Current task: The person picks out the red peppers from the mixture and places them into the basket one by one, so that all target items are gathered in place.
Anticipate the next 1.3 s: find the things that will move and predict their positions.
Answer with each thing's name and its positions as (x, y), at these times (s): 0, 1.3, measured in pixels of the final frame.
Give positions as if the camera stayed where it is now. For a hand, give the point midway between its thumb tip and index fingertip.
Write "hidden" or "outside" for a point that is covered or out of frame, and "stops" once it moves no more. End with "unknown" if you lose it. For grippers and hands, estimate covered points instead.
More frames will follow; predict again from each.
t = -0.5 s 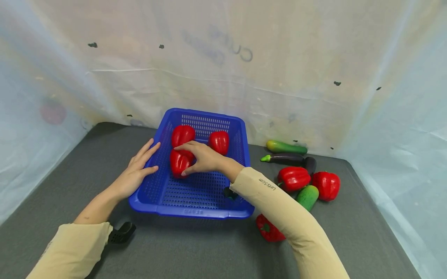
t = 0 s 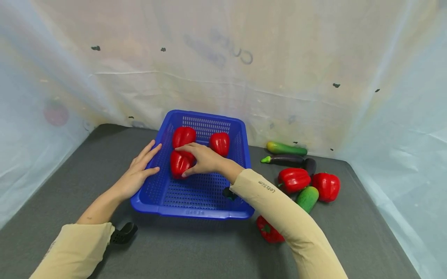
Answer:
right hand: (175, 162) (186, 148)

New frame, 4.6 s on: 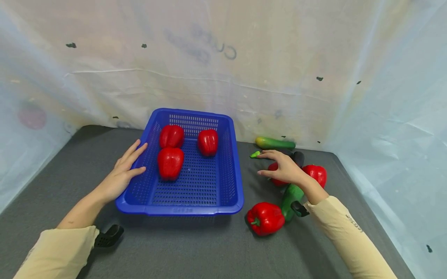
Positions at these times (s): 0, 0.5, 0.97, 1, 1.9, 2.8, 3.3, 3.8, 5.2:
red bell pepper: (281, 174) (281, 174) (279, 175) (278, 175) (268, 179) (267, 179) (267, 179) (267, 173) (259, 154)
right hand: (255, 166) (264, 170) (269, 173) (269, 173) (265, 180) (264, 180) (264, 181) (265, 175) (258, 155)

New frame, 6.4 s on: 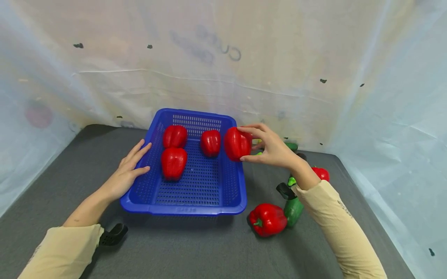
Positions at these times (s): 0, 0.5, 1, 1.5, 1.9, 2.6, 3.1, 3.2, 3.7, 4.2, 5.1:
red bell pepper: (237, 144) (230, 146) (225, 149) (221, 152) (216, 157) (214, 162) (213, 171) stops
right hand: (236, 145) (227, 145) (221, 147) (216, 150) (210, 156) (209, 160) (209, 160) (209, 159) (210, 154) (223, 154) (250, 180)

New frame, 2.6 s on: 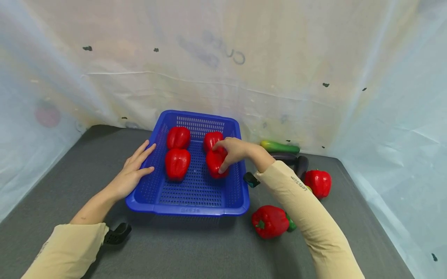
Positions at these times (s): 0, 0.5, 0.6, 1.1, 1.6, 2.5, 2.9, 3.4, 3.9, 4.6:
red bell pepper: (217, 163) (216, 172) stops
right hand: (212, 161) (213, 161) (213, 160) (213, 155) (226, 156) (253, 181) (258, 201) (264, 219) (265, 226) (260, 208)

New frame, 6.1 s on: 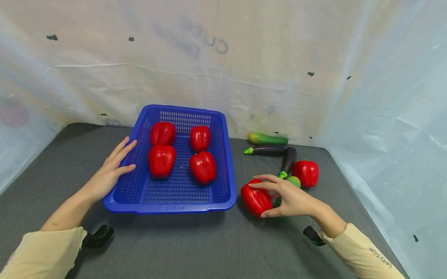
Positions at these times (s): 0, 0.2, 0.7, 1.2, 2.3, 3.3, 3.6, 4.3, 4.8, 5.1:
large red bell pepper: (256, 199) (257, 195) (258, 184) (258, 178) (240, 163) (206, 168) (197, 170) (178, 173) (171, 176) (167, 178)
right hand: (252, 202) (253, 199) (256, 188) (257, 183) (237, 169) (200, 169) (190, 170) (170, 171) (162, 174) (157, 176)

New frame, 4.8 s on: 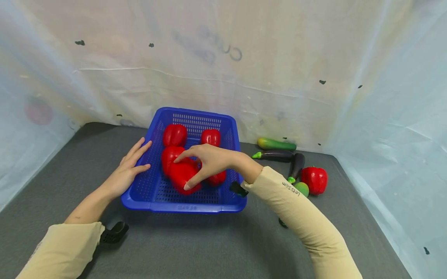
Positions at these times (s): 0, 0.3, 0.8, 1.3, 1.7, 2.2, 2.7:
large red bell pepper: (184, 177) (180, 178) (171, 182) (164, 186) stops
right hand: (175, 174) (170, 176) (163, 179) (162, 181) (166, 172) (171, 163) (182, 158)

